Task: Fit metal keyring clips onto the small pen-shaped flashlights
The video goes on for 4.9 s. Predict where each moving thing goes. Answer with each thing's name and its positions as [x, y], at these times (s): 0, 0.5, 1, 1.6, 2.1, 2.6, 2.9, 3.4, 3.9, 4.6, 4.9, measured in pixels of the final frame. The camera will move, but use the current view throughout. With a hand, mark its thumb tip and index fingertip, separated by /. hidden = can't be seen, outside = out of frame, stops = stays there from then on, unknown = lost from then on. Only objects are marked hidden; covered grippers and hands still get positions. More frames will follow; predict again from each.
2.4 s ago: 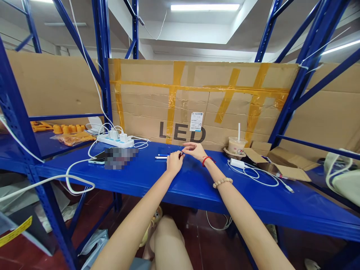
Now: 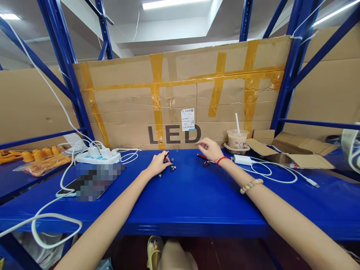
red pen-shaped flashlight: [166, 157] [166, 156] [168, 157] [160, 153] [166, 157] [169, 159] [164, 153] [166, 155] [169, 156] [179, 156] [181, 155]
red pen-shaped flashlight: [202, 157] [202, 158] [202, 162] [205, 146] [198, 159] stops
left hand: [171, 162]/[168, 159] [168, 158]/[167, 159] [169, 158]/[168, 159] [164, 154]/[163, 155] [169, 162]/[169, 160] [169, 164]/[171, 163] [174, 159]/[167, 155] [181, 155]/[171, 155] [183, 154]/[178, 157] [181, 154]/[180, 162] [184, 157]/[184, 160]
right hand: [200, 147]/[196, 146] [205, 161]/[207, 160] [202, 158]/[202, 158] [208, 145]/[207, 153] [201, 160]/[201, 159] [192, 158]/[191, 158] [198, 148]/[196, 147] [182, 159]/[179, 153] [182, 156]/[181, 156] [183, 153]/[184, 155] [184, 152]/[185, 153]

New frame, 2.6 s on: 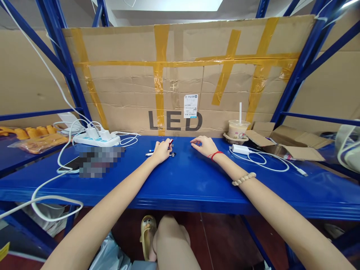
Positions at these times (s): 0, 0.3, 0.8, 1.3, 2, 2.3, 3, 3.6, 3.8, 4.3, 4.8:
red pen-shaped flashlight: [170, 144] [165, 137] [167, 139] [171, 140] [181, 140] [182, 140] [179, 140] [165, 137] [164, 135] [149, 132] [165, 139]
red metal keyring clip: [208, 151] [208, 151] [208, 151] [208, 151] [208, 151] [208, 151] [208, 151] [208, 151] [208, 151] [208, 150] [197, 149]
left hand: [170, 149]/[171, 148] [175, 144]/[168, 139] [183, 140]/[172, 139] [185, 139]/[179, 142] [183, 139]/[181, 146] [185, 142]/[185, 145] [181, 137]/[182, 141] [173, 138]/[167, 136] [173, 135]/[168, 135] [157, 132]/[153, 131] [174, 139]/[168, 139]
right hand: [193, 144]/[191, 144] [200, 134]/[197, 133] [183, 144]/[181, 138] [183, 141]/[183, 141] [185, 138]/[186, 140] [187, 137]/[187, 138] [185, 136]/[184, 140] [209, 131]/[206, 130] [209, 150]/[208, 146] [210, 146]/[210, 150] [192, 143]/[188, 144]

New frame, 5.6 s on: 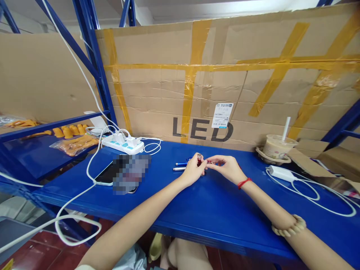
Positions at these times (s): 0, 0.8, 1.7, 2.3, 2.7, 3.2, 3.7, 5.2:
red pen-shaped flashlight: [199, 161] [201, 157] [206, 161] [203, 163] [206, 164] [206, 163] [200, 161] [203, 165]
red metal keyring clip: [210, 162] [209, 156] [211, 162] [211, 159] [211, 159] [211, 156] [215, 169] [213, 168]
left hand: [208, 159]/[203, 161] [206, 156]/[203, 159] [207, 162]/[208, 164] [214, 165]/[206, 165] [213, 164]/[208, 166] [211, 163]/[208, 166] [207, 159]/[203, 161] [214, 169]/[206, 166]
right hand: [206, 164]/[206, 163] [213, 160]/[207, 155] [212, 164]/[205, 164] [215, 162]/[207, 158] [215, 161]/[206, 157] [215, 158]/[207, 154] [218, 169]/[214, 167] [214, 171]/[211, 168]

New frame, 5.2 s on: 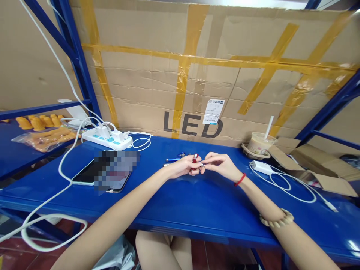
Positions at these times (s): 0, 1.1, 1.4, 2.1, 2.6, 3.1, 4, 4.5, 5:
left hand: [205, 165]/[197, 162] [201, 163]/[201, 167] [201, 167]/[202, 170] [199, 165]/[200, 166] [201, 163]/[206, 161] [201, 162]/[204, 164] [200, 166]/[199, 168] [199, 163]/[203, 163] [201, 162]/[205, 160]
right hand: [204, 167]/[201, 164] [207, 163]/[204, 160] [205, 167]/[206, 168] [202, 166]/[206, 167] [204, 163]/[205, 165] [206, 162]/[203, 162] [203, 165]/[205, 168] [203, 163]/[205, 166] [204, 160]/[206, 163]

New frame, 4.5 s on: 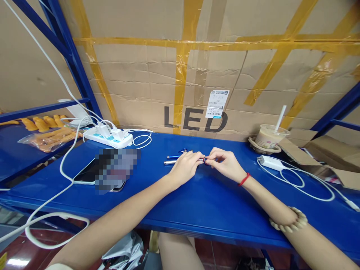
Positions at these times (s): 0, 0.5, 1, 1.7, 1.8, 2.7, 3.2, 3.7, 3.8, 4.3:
red pen-shaped flashlight: [201, 160] [202, 157] [194, 152] [200, 158] [201, 158] [202, 158] [203, 163] [202, 162] stops
left hand: [201, 160]/[205, 160] [203, 159]/[208, 157] [198, 151]/[200, 152] [204, 160]/[207, 159] [205, 160]/[207, 161] [203, 159]/[206, 159] [206, 165]/[206, 168] [203, 164]/[203, 164] [203, 163]/[202, 164] [203, 160]/[206, 158]
right hand: [205, 160]/[207, 164] [206, 157]/[208, 160] [211, 163]/[209, 161] [206, 157]/[206, 158] [206, 158]/[207, 159] [204, 159]/[204, 155] [207, 165]/[210, 166] [205, 164]/[211, 166] [204, 164]/[210, 166] [204, 161]/[208, 163]

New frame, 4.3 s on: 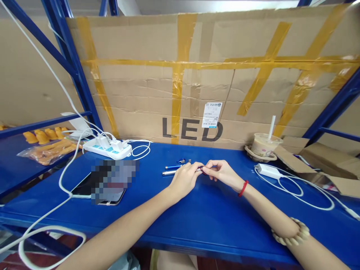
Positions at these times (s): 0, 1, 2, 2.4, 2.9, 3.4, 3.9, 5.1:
right hand: [201, 171]/[206, 173] [203, 170]/[202, 166] [201, 174]/[209, 177] [203, 167]/[206, 170] [206, 168]/[204, 165] [205, 170]/[205, 169] [203, 176]/[208, 177] [203, 170]/[210, 173]

